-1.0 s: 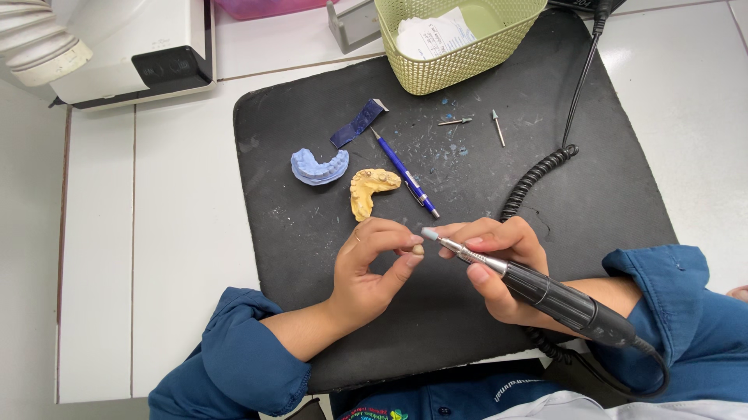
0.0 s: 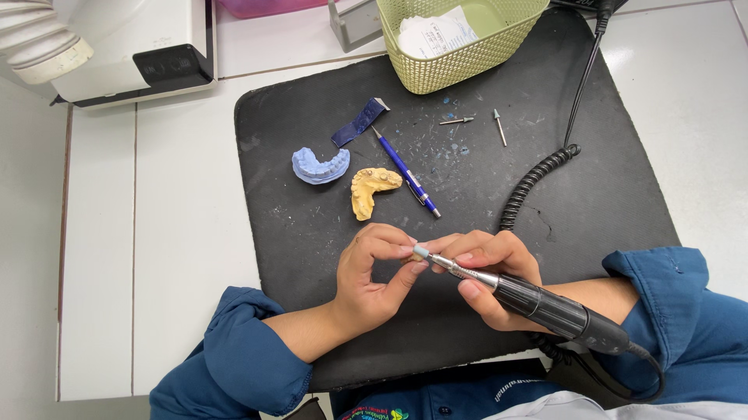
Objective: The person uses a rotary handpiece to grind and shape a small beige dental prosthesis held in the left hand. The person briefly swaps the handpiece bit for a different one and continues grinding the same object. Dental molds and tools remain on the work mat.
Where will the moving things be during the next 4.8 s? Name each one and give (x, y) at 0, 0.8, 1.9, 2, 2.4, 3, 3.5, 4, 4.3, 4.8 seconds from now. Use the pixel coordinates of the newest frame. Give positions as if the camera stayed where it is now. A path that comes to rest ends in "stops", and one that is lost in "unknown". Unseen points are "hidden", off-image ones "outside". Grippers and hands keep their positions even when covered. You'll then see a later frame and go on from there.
black rotary handpiece: (528, 301) (528, 312) (528, 312) (528, 307) (527, 310) stops

